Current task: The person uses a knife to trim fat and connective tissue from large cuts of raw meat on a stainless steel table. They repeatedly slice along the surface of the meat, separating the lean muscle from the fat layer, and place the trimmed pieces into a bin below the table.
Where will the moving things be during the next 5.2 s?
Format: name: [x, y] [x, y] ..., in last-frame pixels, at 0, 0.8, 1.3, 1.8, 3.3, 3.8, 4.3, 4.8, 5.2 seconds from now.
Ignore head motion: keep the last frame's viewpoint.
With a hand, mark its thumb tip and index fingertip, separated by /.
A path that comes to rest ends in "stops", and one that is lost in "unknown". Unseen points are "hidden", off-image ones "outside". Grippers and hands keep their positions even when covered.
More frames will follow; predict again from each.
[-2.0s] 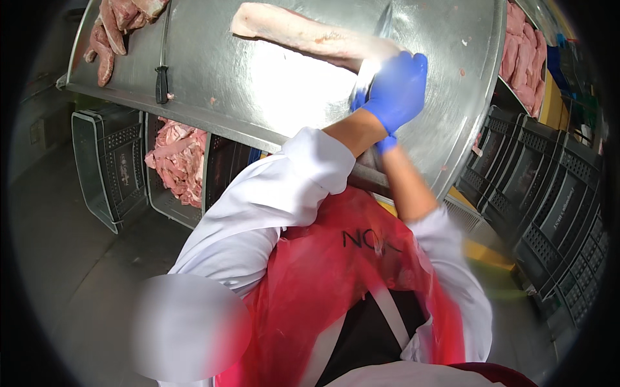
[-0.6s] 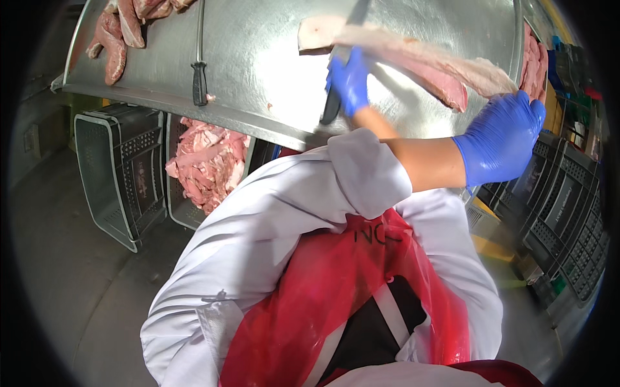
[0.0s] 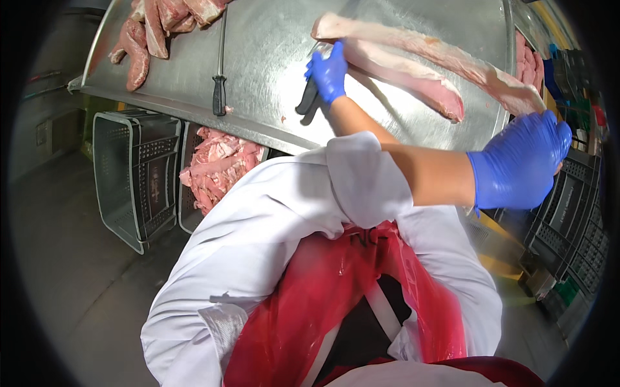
large black-handled knife: [315, 73] [421, 197] [471, 170] [404, 150] [452, 170] [433, 144] [367, 91] [314, 99] [409, 136]
wide strip of pork fat: [436, 52] [381, 96] [351, 106] [319, 117] [355, 103] [289, 110] [290, 112] [268, 111] [261, 90]
small piece of lean meat: hidden hidden hidden hidden hidden hidden hidden [323, 86] [402, 110]
left hand: [550, 169]/[546, 152] [292, 105]/[287, 98] [410, 120]/[411, 111] [361, 122]/[361, 124] [376, 42]/[378, 45] [275, 127]/[258, 105] [309, 113]/[313, 120] [303, 111]/[301, 116] [278, 86]/[274, 78]
right hand: [308, 66]/[321, 47] [433, 221]/[425, 193] [461, 196]/[470, 176] [415, 161]/[412, 140] [460, 192]/[456, 176] [440, 167]/[437, 149] [373, 118]/[370, 96] [343, 126]/[336, 104] [416, 163]/[422, 139]

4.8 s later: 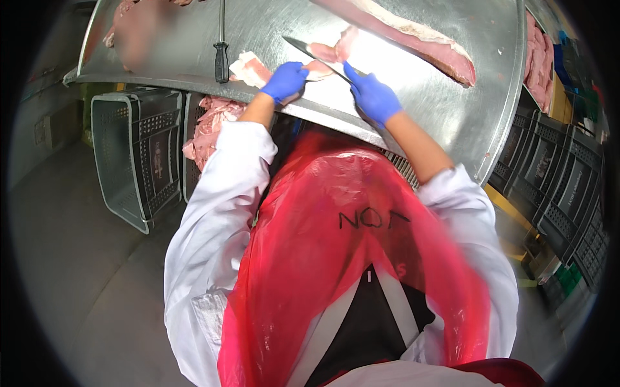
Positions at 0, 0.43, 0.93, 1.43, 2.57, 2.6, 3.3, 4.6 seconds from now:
large black-handled knife: [325, 61] [424, 103] [445, 127] [477, 162] [470, 102] [470, 102] [493, 100] [457, 94]
long slim pork loin: [407, 35] [407, 35] [407, 35] [407, 35] [407, 35] [407, 35] [405, 34] [408, 55]
wide strip of pork fat: [276, 74] [269, 52] hidden hidden hidden hidden hidden hidden
small piece of lean meat: [334, 48] [417, 75] [412, 88] [410, 87] [198, 141] [197, 143] hidden hidden
left hand: [314, 73]/[311, 80] [287, 47]/[283, 40] unknown
right hand: [356, 89]/[348, 66] [431, 130]/[437, 107] [450, 145]/[447, 129] [465, 180]/[473, 166] [468, 136]/[480, 116] [467, 136]/[479, 115] [482, 103]/[482, 102] [458, 103]/[464, 87]

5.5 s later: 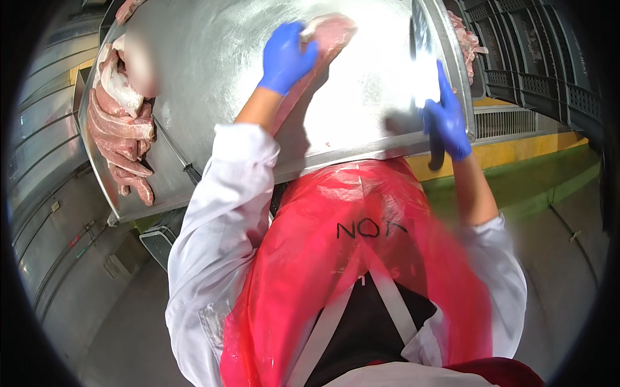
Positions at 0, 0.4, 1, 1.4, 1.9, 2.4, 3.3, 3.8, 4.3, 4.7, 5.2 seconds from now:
large black-handled knife: [426, 77] [365, 27] [340, 47] [340, 63] [317, 62] [303, 85] [326, 147] [282, 109] [275, 148] [270, 153] [311, 77]
long slim pork loin: [302, 75] [301, 60] [298, 68] [294, 76] [287, 83] [284, 89] [286, 91] [288, 88] [283, 89] [278, 98] [279, 94]
narrow strip of pork fat: hidden hidden hidden hidden [289, 49] [278, 66] [257, 88] [253, 115] [233, 135] [216, 165] [197, 234]
left hand: [317, 44]/[307, 29] [313, 15]/[312, 15] outside/[315, 1] outside outside outside [128, 75]/[131, 67] [252, 92]/[246, 75] [229, 96]/[230, 87] [194, 138]/[194, 133] [184, 255]/[181, 254]
right hand: [424, 104]/[432, 68] [364, 37]/[378, 10] [334, 42]/[335, 15] [348, 80]/[335, 53] [330, 75]/[315, 48] [318, 104]/[308, 72] [340, 159]/[328, 125] [287, 121]/[281, 91] [285, 159]/[275, 131] [282, 164]/[268, 138] [316, 90]/[308, 58]

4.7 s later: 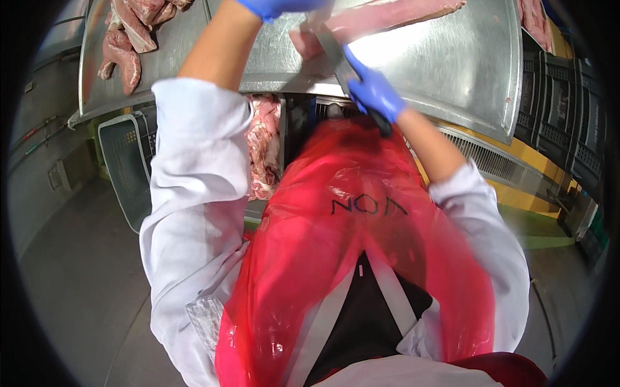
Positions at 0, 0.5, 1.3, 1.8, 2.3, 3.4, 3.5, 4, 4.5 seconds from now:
large black-handled knife: [339, 63] [415, 21] [476, 49] [415, 33] [389, 24] [329, 41] [334, 65] [333, 84] [382, 11]
long slim pork loin: [373, 19] [374, 18] [381, 22] [374, 22] [366, 22] [353, 13] [351, 11] [356, 12] [362, 15]
narrow strip of pork fat: [315, 19] [190, 127] hidden hidden hidden hidden hidden hidden hidden
thin pink strip of meat trimming: hidden hidden hidden outside outside outside [233, 1] [196, 139] hidden
left hand: outside [157, 154]/[153, 151] outside outside outside outside outside [126, 197]/[128, 197] [344, 40]/[335, 15]
right hand: [349, 79]/[344, 48] [417, 32]/[419, 7] [476, 70]/[486, 44] [422, 38]/[413, 14] [395, 35]/[395, 12] [345, 62]/[343, 34] [346, 80]/[344, 50] [356, 93]/[341, 63] [395, 40]/[394, 10]

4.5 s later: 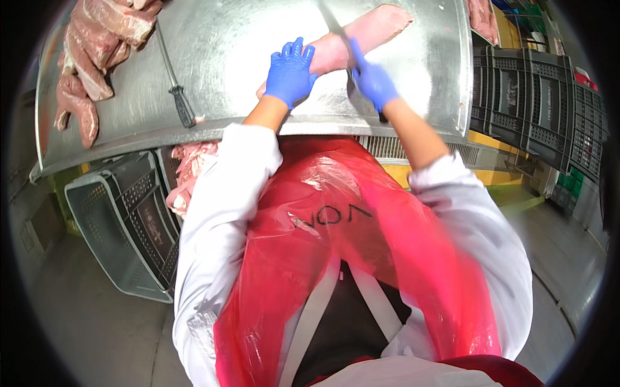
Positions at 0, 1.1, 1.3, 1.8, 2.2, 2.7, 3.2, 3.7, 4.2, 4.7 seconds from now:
large black-handled knife: [347, 44] [451, 110] [434, 73] [404, 52] [433, 67] [298, 119] [460, 52] [481, 124] [442, 83] [429, 93]
long slim pork loin: [331, 52] [358, 42] [365, 46] [374, 49] [386, 34] [397, 35] [398, 26] [487, 14] hidden hidden
tiny meat scrap: hidden hidden hidden hidden [423, 42] [247, 143] hidden hidden hidden hidden
thick pork loin with white fat cap: [121, 5] [121, 5] [121, 5] [121, 5] [121, 5] [121, 5] [121, 5] [121, 5] [121, 5] outside
left hand: [311, 75]/[303, 50] [375, 29]/[351, 18] [379, 31]/[355, 24] [384, 22]/[361, 20] [389, 17]/outside [251, 163]/[222, 150] [380, 46]/[350, 23] outside outside outside
right hand: [359, 71]/[358, 41] [450, 121]/[459, 101] [437, 92]/[439, 72] [410, 70]/[411, 48] [442, 102]/[441, 78] [325, 118]/[308, 110] [462, 85]/[464, 65] [470, 141]/[481, 128] [446, 115]/[452, 94] [428, 124]/[433, 100]

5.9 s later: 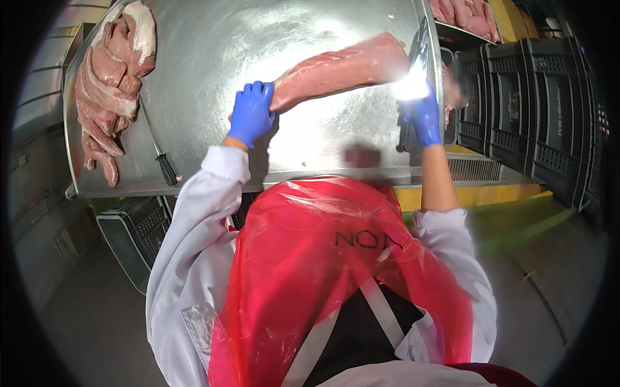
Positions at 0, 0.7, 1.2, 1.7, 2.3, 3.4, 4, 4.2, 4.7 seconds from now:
large black-handled knife: [415, 77] [425, 94] [352, 50] [330, 57] [332, 95] [424, 136] [339, 43] [370, 80] [316, 78]
thick pork loin with white fat cap: [325, 75] [328, 91] [304, 77] [305, 76] [298, 93] [303, 92] [317, 84] [316, 83] [304, 93]
left hand: [271, 112]/[269, 86] [328, 92]/[314, 57] [302, 41]/[301, 16] [304, 38]/[306, 15] [305, 31]/[308, 11] [288, 65]/[283, 52] [328, 44]/[318, 37] [326, 39]/[315, 34] [299, 19]/[284, 22]
right hand: [407, 93]/[416, 76] [416, 109]/[421, 100] [348, 63]/[360, 45] [327, 40]/[338, 17] [318, 60]/[326, 37] [421, 162]/[434, 131] [359, 61]/[350, 37] [370, 80]/[354, 64] [336, 90]/[313, 62]

